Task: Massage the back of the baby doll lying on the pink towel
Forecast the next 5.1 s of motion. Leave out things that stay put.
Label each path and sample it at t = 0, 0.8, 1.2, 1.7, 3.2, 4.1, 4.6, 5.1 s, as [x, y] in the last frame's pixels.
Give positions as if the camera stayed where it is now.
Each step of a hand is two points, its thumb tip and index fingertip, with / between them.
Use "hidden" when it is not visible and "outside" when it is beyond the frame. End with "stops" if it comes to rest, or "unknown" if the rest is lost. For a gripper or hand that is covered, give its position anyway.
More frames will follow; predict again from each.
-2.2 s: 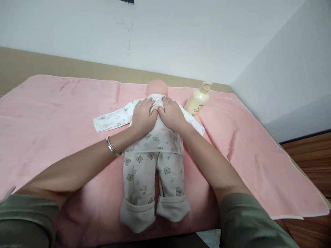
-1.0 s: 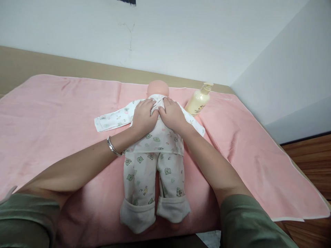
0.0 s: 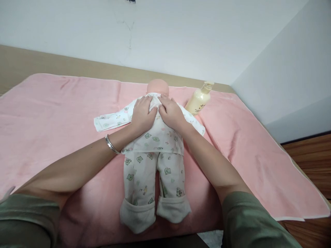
left hand: [155, 107]/[155, 98] [155, 107]/[156, 99] [155, 107]/[156, 99] [155, 107]/[156, 100] [154, 106]/[156, 100] [150, 104]/[152, 98] [188, 63]/[194, 73] [197, 67]/[202, 73]
right hand: [161, 104]/[156, 96] [161, 105]/[156, 97] [161, 105]/[155, 96] [159, 107]/[154, 98] [158, 107]/[159, 96] [205, 92]/[194, 75] [221, 69]/[227, 52] [204, 77]/[201, 76]

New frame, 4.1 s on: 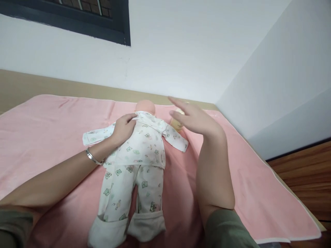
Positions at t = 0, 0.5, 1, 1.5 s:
left hand: [135, 120]/[138, 115] [163, 89]/[172, 95] [172, 91]/[179, 95] [140, 84]/[155, 87]
right hand: [172, 111]/[166, 98] [189, 94]/[194, 82] [179, 99]/[180, 97] [182, 98]/[178, 105]

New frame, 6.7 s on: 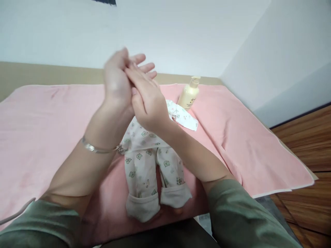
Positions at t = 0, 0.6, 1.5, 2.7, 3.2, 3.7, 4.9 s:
right hand: [142, 86]/[124, 68] [145, 105]/[135, 98] [147, 110]/[151, 98] [148, 108]/[150, 96] [151, 104]/[150, 96] [148, 104]/[144, 96] [156, 101]/[155, 98]

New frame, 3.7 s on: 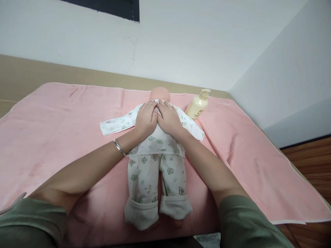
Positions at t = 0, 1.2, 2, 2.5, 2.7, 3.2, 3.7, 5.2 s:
left hand: [155, 109]/[159, 103] [162, 119]/[163, 109] [157, 109]/[159, 110] [159, 114]/[161, 111] [155, 107]/[157, 110] [157, 113]/[157, 117] [157, 111]/[158, 109] [156, 111]/[154, 112]
right hand: [157, 110]/[154, 103] [165, 109]/[164, 106] [163, 113]/[163, 114] [163, 108]/[164, 108] [160, 114]/[160, 113] [163, 109]/[165, 107] [163, 109]/[164, 107] [162, 110]/[162, 108]

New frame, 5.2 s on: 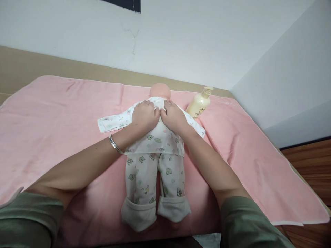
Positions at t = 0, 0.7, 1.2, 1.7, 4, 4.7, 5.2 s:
left hand: [156, 108]/[154, 110] [155, 109]/[153, 114] [155, 107]/[155, 110] [155, 108]/[155, 111] [152, 105]/[157, 103] stops
right hand: [162, 108]/[162, 105] [160, 107]/[163, 102] [160, 113]/[160, 112] [160, 112]/[161, 109] [158, 105]/[154, 95] [162, 105]/[156, 93] [157, 113]/[154, 103]

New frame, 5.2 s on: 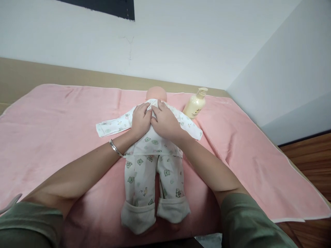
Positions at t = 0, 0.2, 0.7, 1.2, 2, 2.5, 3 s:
left hand: [149, 109]/[153, 105] [150, 110]/[154, 104] [174, 84]/[179, 84] [187, 70]/[202, 76] [136, 52]/[161, 60] [129, 51]/[155, 56] [124, 50]/[144, 53]
right hand: [154, 115]/[150, 106] [157, 110]/[152, 96] [195, 80]/[205, 57] [194, 84]/[194, 81] [199, 86]/[193, 89] [200, 88]/[194, 91] [196, 90]/[194, 88]

